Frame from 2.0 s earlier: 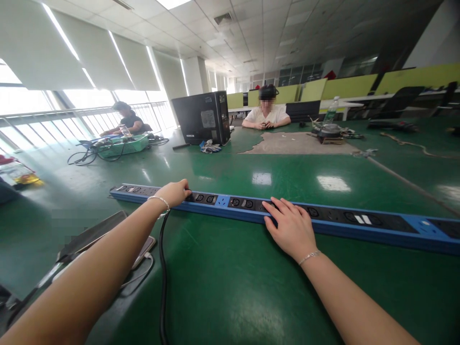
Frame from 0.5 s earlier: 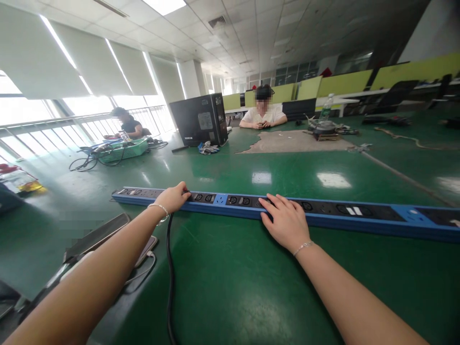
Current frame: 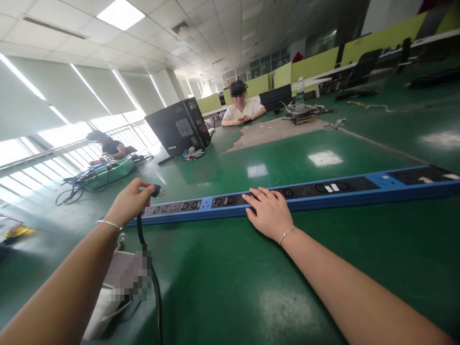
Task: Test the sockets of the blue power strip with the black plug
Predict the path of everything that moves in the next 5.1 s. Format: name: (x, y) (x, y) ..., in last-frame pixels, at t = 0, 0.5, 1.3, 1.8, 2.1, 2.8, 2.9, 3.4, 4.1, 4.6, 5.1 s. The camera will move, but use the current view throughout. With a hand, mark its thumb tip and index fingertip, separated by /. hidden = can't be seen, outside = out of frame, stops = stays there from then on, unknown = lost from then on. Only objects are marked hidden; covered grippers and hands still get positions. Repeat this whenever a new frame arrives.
black plug with power cord: (152, 191) (201, 201) (203, 200) (203, 201) (202, 201) (202, 200) (203, 201) (197, 189) (224, 198) (239, 197) (242, 197)
left hand: (153, 188)/(151, 190) (203, 198)/(199, 200) (207, 199)/(202, 200) (207, 200)/(202, 201) (206, 200)/(202, 201) (207, 199)/(204, 201) (207, 199)/(204, 201) (197, 187)/(197, 187) (225, 194)/(223, 196) (241, 192)/(238, 193) (243, 192)/(241, 192)
right hand: (248, 208)/(243, 197) (248, 208)/(243, 197) (248, 208)/(244, 197) (249, 208)/(247, 194) (263, 196)/(261, 189) stops

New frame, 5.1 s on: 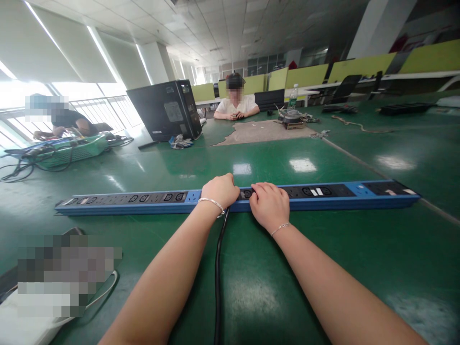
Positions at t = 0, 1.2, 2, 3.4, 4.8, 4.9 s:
black plug with power cord: (233, 192) (233, 195) (230, 195) (291, 170) (295, 189) (296, 191)
left hand: (234, 187)/(232, 187) (228, 206)/(225, 188) stops
right hand: (255, 193)/(252, 187) (240, 203)/(235, 184) (230, 198)/(226, 187) (286, 171)/(287, 166) (291, 192)/(288, 183) (290, 194)/(290, 181)

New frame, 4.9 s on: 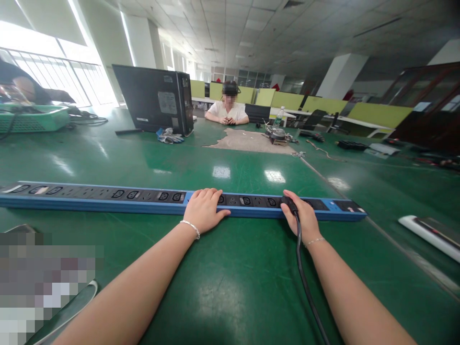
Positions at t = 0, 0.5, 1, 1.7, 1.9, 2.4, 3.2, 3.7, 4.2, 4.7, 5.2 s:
black plug with power cord: (287, 201) (288, 200) (289, 201) (299, 195) (321, 194) (330, 201) (325, 203) (326, 202) (325, 202) (360, 203) (339, 202)
right hand: (283, 204)/(283, 192) (284, 203)/(285, 195) (284, 204)/(285, 195) (297, 199)/(297, 191) (321, 197)/(320, 190) (330, 203)/(332, 199) (323, 204)/(323, 199) (323, 205)/(323, 199) (322, 204)/(323, 199) (362, 206)/(361, 201) (341, 203)/(339, 200)

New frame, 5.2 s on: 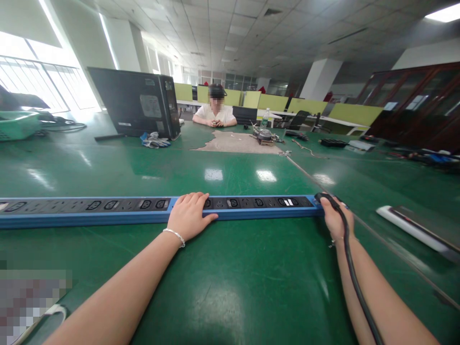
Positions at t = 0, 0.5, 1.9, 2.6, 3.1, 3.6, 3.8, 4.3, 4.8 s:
black plug with power cord: (322, 198) (320, 200) hidden (312, 197) (310, 199) (309, 200) (310, 199) (327, 192) (277, 197)

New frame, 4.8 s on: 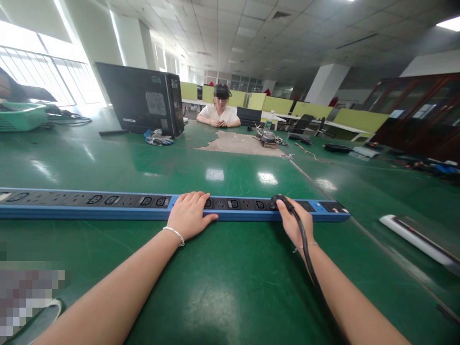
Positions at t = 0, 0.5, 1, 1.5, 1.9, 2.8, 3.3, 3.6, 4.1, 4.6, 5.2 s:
black plug with power cord: (279, 200) (278, 201) (277, 203) (275, 202) (277, 205) (277, 204) (246, 200) (226, 198) (223, 196) (225, 199) (223, 200)

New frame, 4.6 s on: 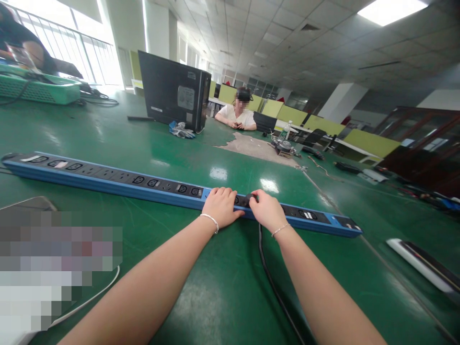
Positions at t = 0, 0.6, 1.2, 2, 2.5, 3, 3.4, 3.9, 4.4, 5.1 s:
black plug with power cord: (252, 198) (249, 200) (254, 201) (254, 199) (255, 200) (234, 166) (205, 190) (207, 192) stops
left hand: (243, 212)/(237, 195) (242, 211)/(237, 194) (255, 196)/(247, 197) (257, 199)/(252, 196) (252, 197)/(248, 196) (238, 160)/(230, 160) (209, 184)/(203, 186) (212, 187)/(206, 187) stops
right hand: (252, 197)/(250, 195) (248, 199)/(247, 196) (259, 197)/(254, 203) (264, 203)/(257, 199) (263, 203)/(257, 198) (263, 203)/(257, 198) (264, 203)/(257, 198) (263, 203)/(257, 198) (263, 203)/(257, 198) (257, 203)/(254, 197)

